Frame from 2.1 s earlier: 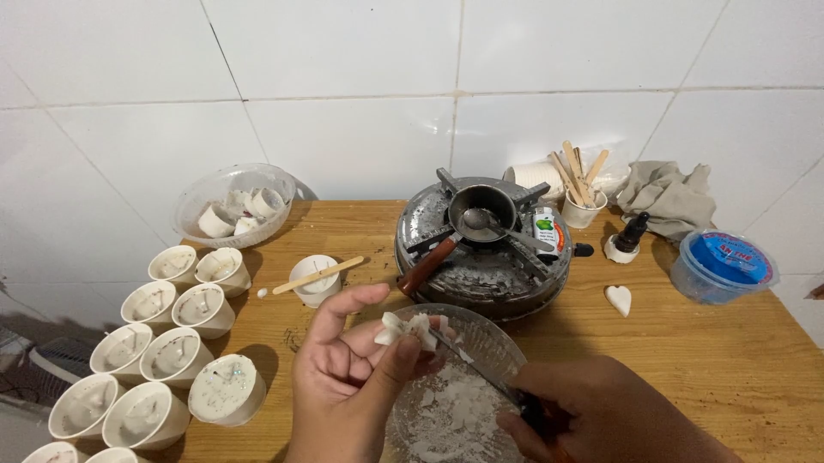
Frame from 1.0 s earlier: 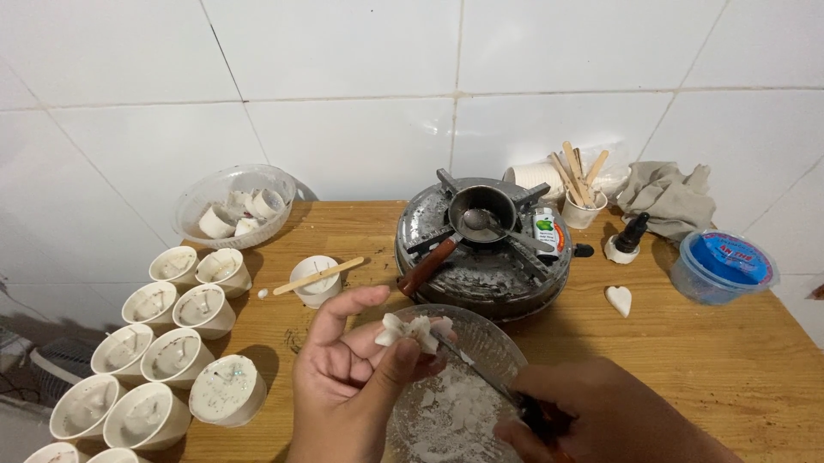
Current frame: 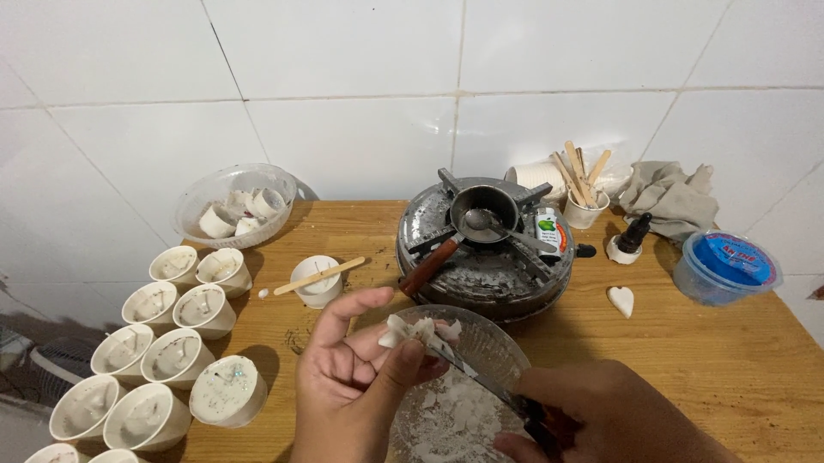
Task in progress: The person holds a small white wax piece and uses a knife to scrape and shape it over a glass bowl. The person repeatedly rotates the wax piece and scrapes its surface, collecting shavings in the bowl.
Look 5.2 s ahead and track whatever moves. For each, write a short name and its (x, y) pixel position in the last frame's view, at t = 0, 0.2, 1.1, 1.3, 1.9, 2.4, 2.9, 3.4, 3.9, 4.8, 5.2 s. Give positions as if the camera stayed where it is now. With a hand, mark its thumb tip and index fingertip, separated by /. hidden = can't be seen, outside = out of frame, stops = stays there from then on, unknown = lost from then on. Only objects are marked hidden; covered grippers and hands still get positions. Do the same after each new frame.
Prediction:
right hand: (500, 445)/(537, 433) (505, 430)/(536, 424) (507, 426)/(542, 428) (509, 429)/(533, 427) (509, 429)/(527, 440) (505, 425)/(505, 414) (506, 427)/(529, 437) (492, 447)/(503, 446) (494, 441)/(534, 443) (501, 441)/(529, 431) (506, 434)/(534, 428)

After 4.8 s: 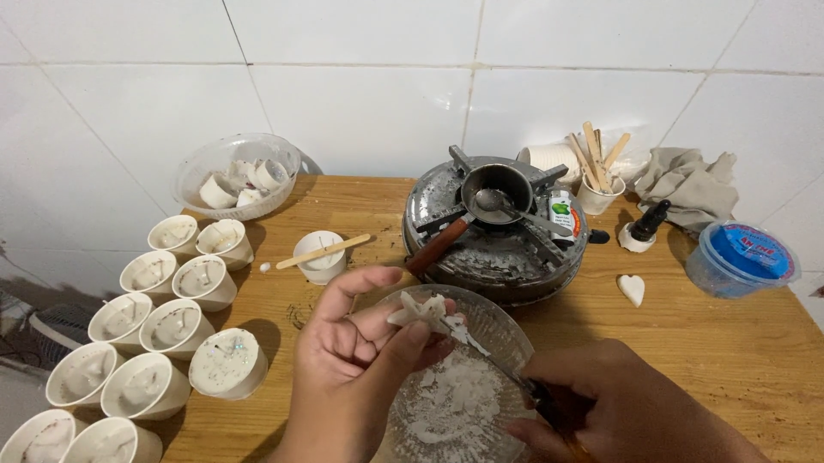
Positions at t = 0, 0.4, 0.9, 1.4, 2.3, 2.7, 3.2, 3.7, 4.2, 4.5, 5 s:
right hand: (508, 425)/(537, 417) (513, 418)/(541, 413) (512, 426)/(544, 417) (515, 420)/(558, 414) (515, 429)/(543, 419) (518, 436)/(554, 423) (517, 426)/(546, 416) (524, 433)/(538, 412) (516, 424)/(536, 414) (520, 421)/(541, 414) (521, 418)/(555, 415)

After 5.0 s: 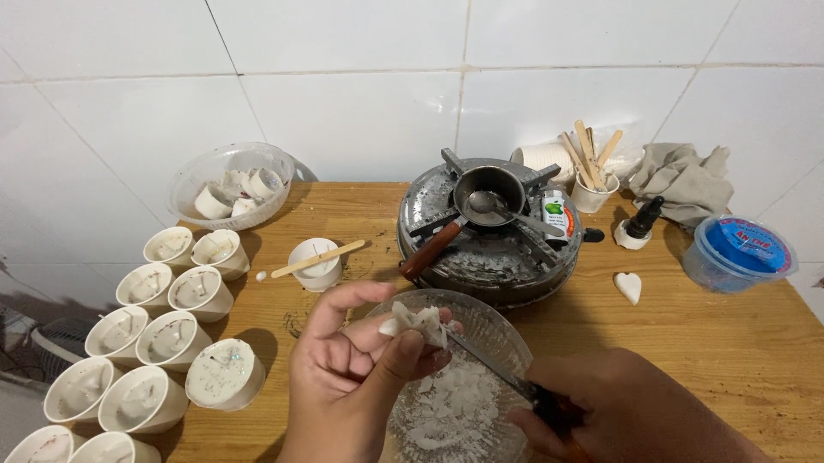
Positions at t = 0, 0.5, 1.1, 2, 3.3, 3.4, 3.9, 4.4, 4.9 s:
right hand: (517, 419)/(550, 415) (518, 428)/(519, 414) (514, 422)/(535, 413) (524, 413)/(558, 424) (522, 428)/(545, 429) (521, 425)/(544, 424) (515, 415)/(553, 421) (516, 413)/(545, 427) (519, 429)/(567, 432)

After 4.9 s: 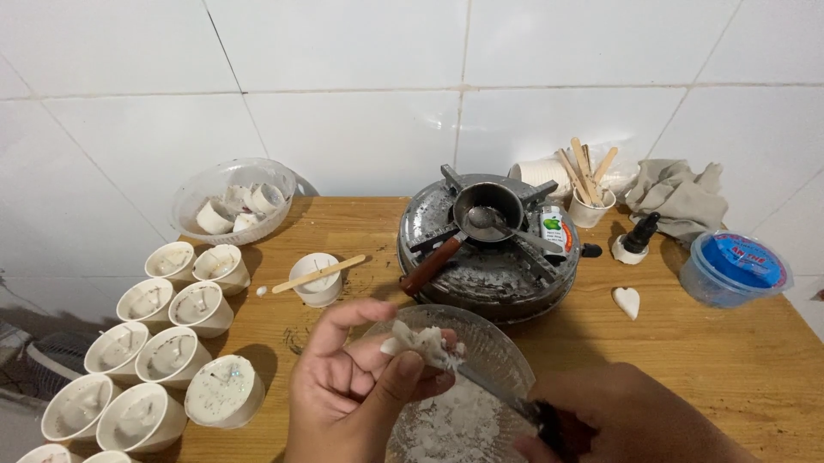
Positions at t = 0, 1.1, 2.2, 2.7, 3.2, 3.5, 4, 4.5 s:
small white star-shaped wax piece: (413, 342) (411, 321) (367, 320) (336, 317) (376, 395) outside (431, 434) (333, 380)
scissors with black and orange handles: (530, 412) (564, 409) (557, 423) (534, 447) (561, 419) (537, 436) (518, 445) (506, 430)
left hand: (413, 354)/(391, 314) (409, 330)/(399, 299) (351, 331)/(351, 289) (323, 324)/(334, 311) (370, 423)/(346, 331) outside/(450, 421) (434, 450)/(412, 338) (329, 394)/(336, 325)
right hand: (517, 443)/(565, 445) (549, 442)/(585, 450) (525, 459)/(546, 452) outside (532, 459)/(577, 462) outside outside/(497, 451) outside/(516, 459)

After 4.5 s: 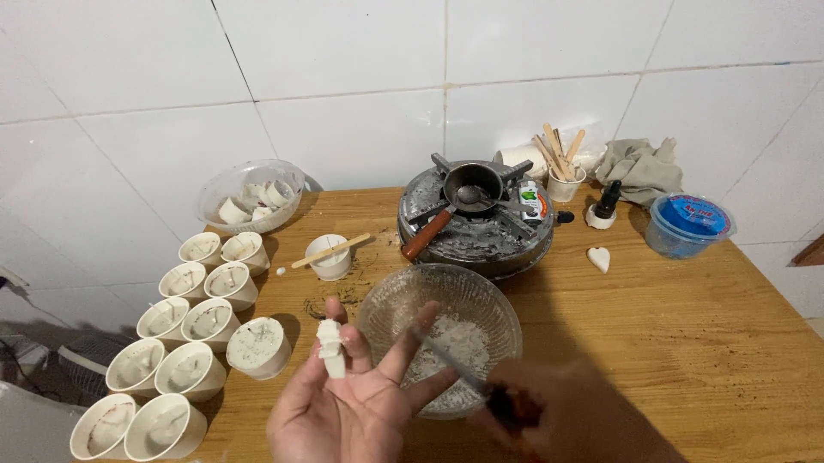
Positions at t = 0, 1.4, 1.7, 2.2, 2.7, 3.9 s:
small white star-shaped wax piece: (331, 347) (393, 336) (399, 340) (419, 372) (385, 362) (432, 403)
scissors with black and orange handles: (488, 390) (525, 363) (518, 385) (511, 372) (500, 383) (517, 358)
left hand: (327, 357)/(332, 303) (392, 347)/(364, 283) (389, 347)/(334, 273) (415, 374)/(328, 268) (373, 359)/(362, 278) (433, 401)/(331, 273)
right hand: (480, 420)/(498, 414) (502, 396)/(505, 369) (500, 416)/(504, 402) (495, 405)/(507, 397) (489, 412)/(487, 395) (496, 384)/(523, 380)

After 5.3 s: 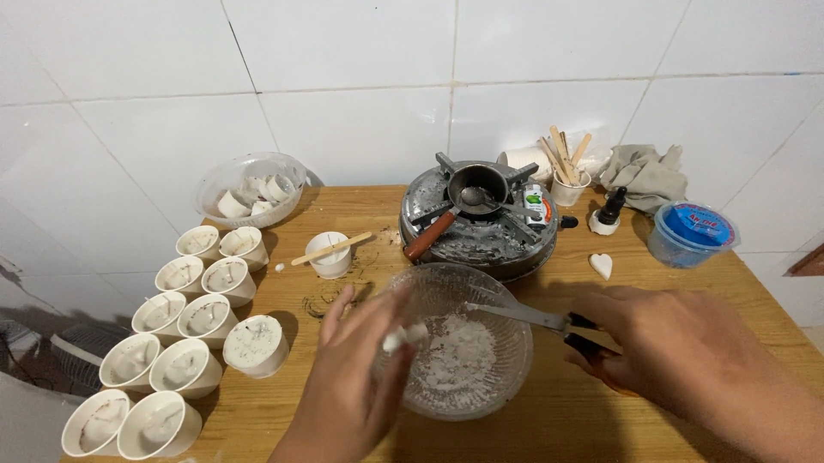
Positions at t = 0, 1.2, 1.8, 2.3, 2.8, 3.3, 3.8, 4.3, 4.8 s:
small white star-shaped wax piece: (404, 337) (494, 398) (414, 386) (416, 369) (332, 323) (349, 346) (357, 326) (396, 358) (396, 339)
scissors with black and orange handles: (561, 324) (539, 347) (546, 344) (530, 364) (527, 364) (499, 358) (496, 385) (527, 357) (557, 343)
left hand: (409, 343)/(410, 296) (480, 403)/(523, 345) (453, 395)/(419, 287) (445, 377)/(409, 275) (316, 315)/(336, 254) (352, 352)/(365, 307) (346, 313)/(353, 263) (408, 361)/(398, 308) (406, 344)/(412, 302)
right hand: (579, 354)/(565, 305) (555, 368)/(556, 318) (574, 347)/(528, 389) (581, 330)/(525, 422) (499, 405)/(512, 385) (509, 371)/(523, 371) (474, 431)/(521, 418) (499, 392)/(518, 399) (572, 361)/(593, 344)

